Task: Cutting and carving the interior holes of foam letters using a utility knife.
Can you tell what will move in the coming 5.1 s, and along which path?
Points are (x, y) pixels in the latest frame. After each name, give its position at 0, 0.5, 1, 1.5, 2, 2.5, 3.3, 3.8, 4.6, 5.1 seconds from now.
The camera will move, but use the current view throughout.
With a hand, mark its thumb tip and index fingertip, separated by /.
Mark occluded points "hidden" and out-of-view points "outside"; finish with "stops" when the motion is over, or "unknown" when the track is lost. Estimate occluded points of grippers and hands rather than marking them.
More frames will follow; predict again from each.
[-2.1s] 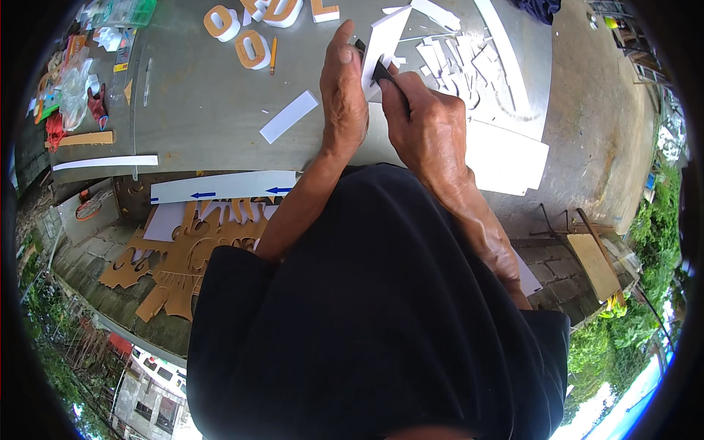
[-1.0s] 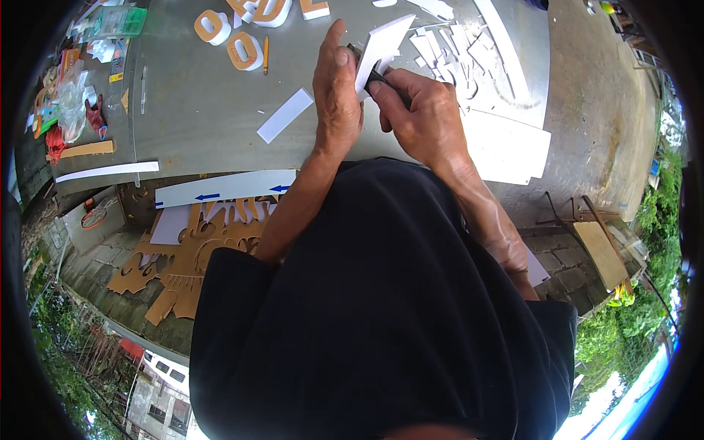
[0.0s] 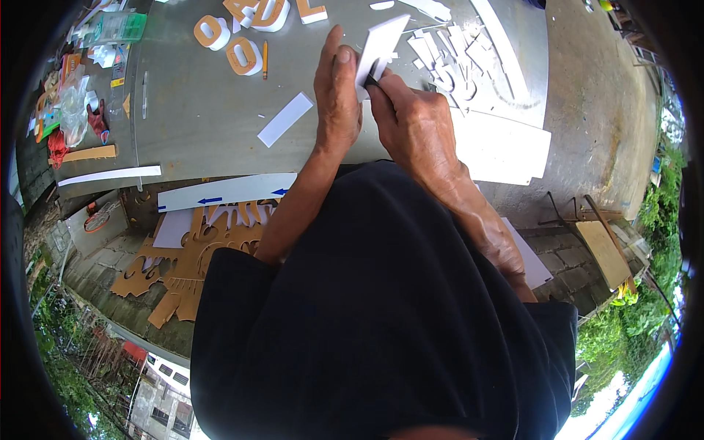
white foam board piece with oval hole: (378, 51) (365, 45) (362, 46) (360, 45) (365, 49) (375, 47) (378, 48) (360, 42) (372, 45) (379, 52)
left hand: (312, 48)/(352, 39) (314, 46)/(353, 41) (321, 49)/(339, 32) (316, 50)/(341, 29) (316, 49)/(342, 24) (336, 49)/(341, 25) (333, 43)/(348, 23) (320, 43)/(336, 27) (328, 43)/(350, 28) (341, 48)/(350, 36)
right hand: (374, 93)/(382, 97) (374, 93)/(380, 96) (370, 89)/(378, 93) (371, 92)/(377, 97) (369, 85)/(374, 101) (376, 89)/(381, 89) (373, 86)/(376, 86) (369, 86)/(369, 89) (371, 91)/(378, 91) (373, 94)/(381, 96)

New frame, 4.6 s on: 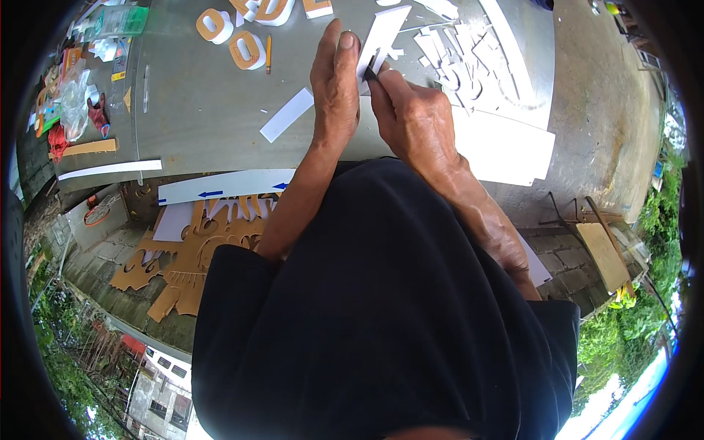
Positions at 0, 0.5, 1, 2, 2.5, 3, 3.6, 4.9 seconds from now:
white foam board piece with oval hole: (378, 44) (385, 52) (393, 61) (287, 49) (344, 39) (341, 47) (345, 37) (351, 51)
folded black sandpaper strip: (372, 77) (375, 84) (383, 84) (438, 75) (395, 55) (403, 56) (368, 79) (370, 84)
left hand: (334, 41)/(356, 26) (347, 46)/(355, 34) (353, 47)/(351, 30) (246, 50)/(312, 18) (332, 44)/(344, 50) (308, 37)/(349, 21) (291, 37)/(349, 15) (310, 57)/(355, 37)
right hand: (376, 91)/(383, 91) (378, 95)/(386, 96) (386, 92)/(390, 92) (441, 74)/(438, 96) (372, 81)/(388, 81) (387, 75)/(400, 90) (371, 91)/(379, 89) (367, 94)/(372, 94)

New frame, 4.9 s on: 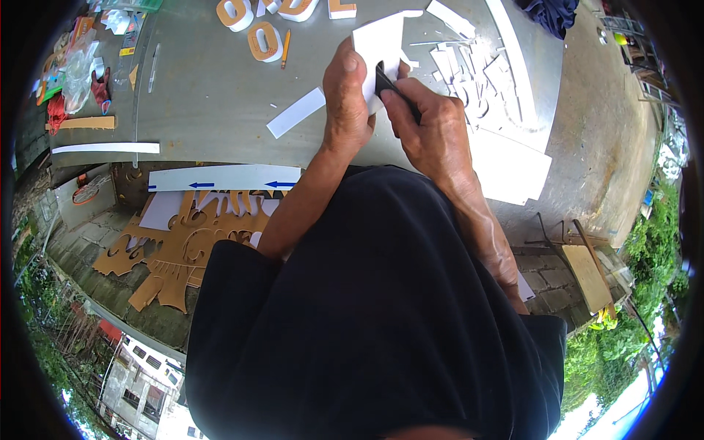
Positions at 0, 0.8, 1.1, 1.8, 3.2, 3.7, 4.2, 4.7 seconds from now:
white foam board piece with oval hole: (380, 55) (377, 50) (373, 45) (377, 53) (390, 59) (386, 59) (382, 61) (406, 65)
folded black sandpaper strip: (392, 90) (387, 84) (399, 77) (383, 84) (389, 91) (390, 89) (388, 96) (392, 95)
left hand: (342, 55)/(382, 42) (341, 44)/(377, 35) (341, 36)/(378, 28) (350, 51)/(368, 21) (361, 59)/(373, 27) (356, 62)/(373, 27) (358, 53)/(377, 46) (396, 66)/(377, 29)
right hand: (388, 100)/(392, 100) (385, 102)/(394, 103) (409, 96)/(423, 104) (389, 101)/(401, 104) (390, 105)/(395, 108) (388, 101)/(392, 99) (386, 101)/(390, 108) (399, 104)/(404, 101)

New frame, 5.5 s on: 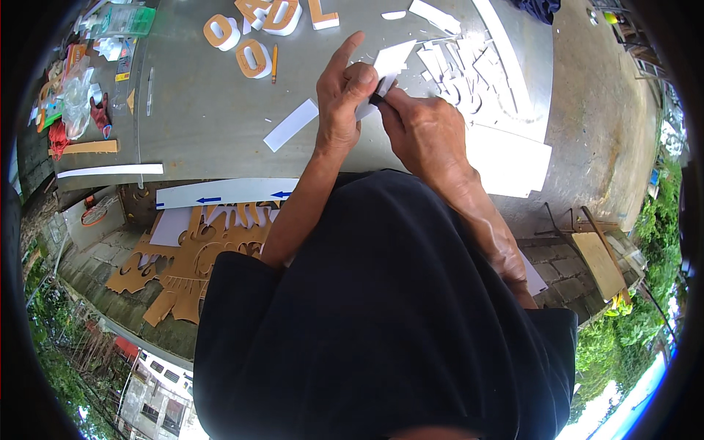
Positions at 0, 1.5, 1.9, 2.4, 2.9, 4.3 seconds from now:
white foam board piece with oval hole: (387, 70) (388, 53) (338, 51) (341, 63) (348, 66) (359, 74)
folded black sandpaper strip: (377, 100) (443, 82) (417, 111) (383, 91) (372, 90) (380, 100)
left hand: (365, 69)/(357, 37) (381, 89)/(361, 16) (279, 38)/(337, 3) (269, 46)/(365, 24) (283, 47)/(379, 32) (304, 63)/(381, 58)
right hand: (382, 110)/(389, 111) (435, 72)/(429, 70) (414, 109)/(408, 113) (393, 112)/(404, 113) (379, 109)/(392, 112) (378, 113)/(382, 113)

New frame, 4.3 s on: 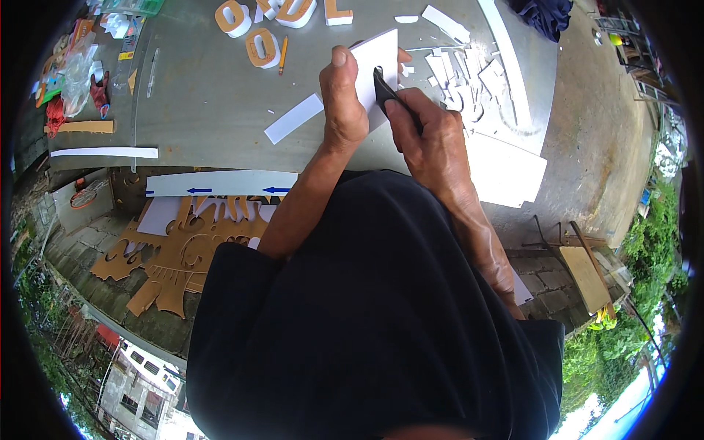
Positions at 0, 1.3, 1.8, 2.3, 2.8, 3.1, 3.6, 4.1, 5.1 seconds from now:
white foam board piece with oval hole: (374, 68) (381, 73) (379, 73) (389, 79) (386, 76) (386, 74) (365, 73) (355, 63) (378, 68)
folded black sandpaper strip: (391, 97) (388, 97) (384, 99) (386, 106) (387, 106) (386, 100) (386, 105) (426, 65) (404, 103)
left hand: (322, 52)/(396, 55) (348, 36)/(401, 58) (347, 41)/(397, 59) (382, 54)/(405, 68) (372, 49)/(402, 66) (362, 43)/(400, 65) (327, 35)/(381, 51) (279, 29)/(376, 20) (360, 33)/(397, 49)
right hand: (389, 109)/(392, 110) (392, 111)/(403, 115) (389, 112)/(397, 113) (394, 112)/(398, 110) (393, 112)/(398, 111) (391, 109)/(398, 110) (407, 117)/(412, 117) (366, 106)/(426, 72) (413, 121)/(420, 121)

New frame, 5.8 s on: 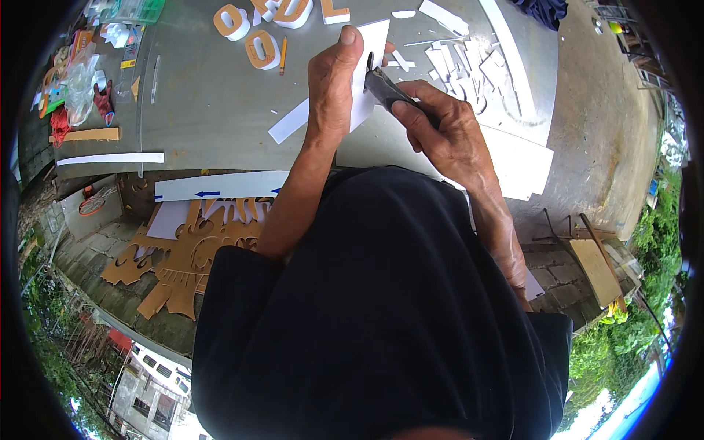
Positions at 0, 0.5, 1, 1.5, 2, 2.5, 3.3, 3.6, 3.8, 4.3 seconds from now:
white foam board piece with oval hole: (366, 66) (386, 81) (387, 76) (390, 80) (389, 83) (398, 80) (406, 91) (402, 84) (423, 76) (409, 51)
folded black sandpaper strip: (394, 96) (396, 104) (404, 96) (400, 102) (401, 105) (404, 101) (408, 110) (407, 107) hidden hidden
left hand: (347, 30)/(387, 47) (384, 51)/(396, 63) (384, 47)/(387, 38) (392, 59)/(369, 33) (383, 50)/(378, 37) (396, 62)/(381, 41) (415, 73)/(388, 47) (420, 72)/(388, 43) (433, 61)/(389, 29) (418, 38)/(369, 18)
right hand: (398, 108)/(397, 104) (386, 109)/(399, 115) (393, 99)/(400, 102) (399, 110)/(407, 117) (402, 112)/(405, 110) (394, 106)/(402, 109) (401, 118)/(400, 123) (402, 104)/(408, 119) (402, 84)/(413, 100) (392, 67)/(404, 89)

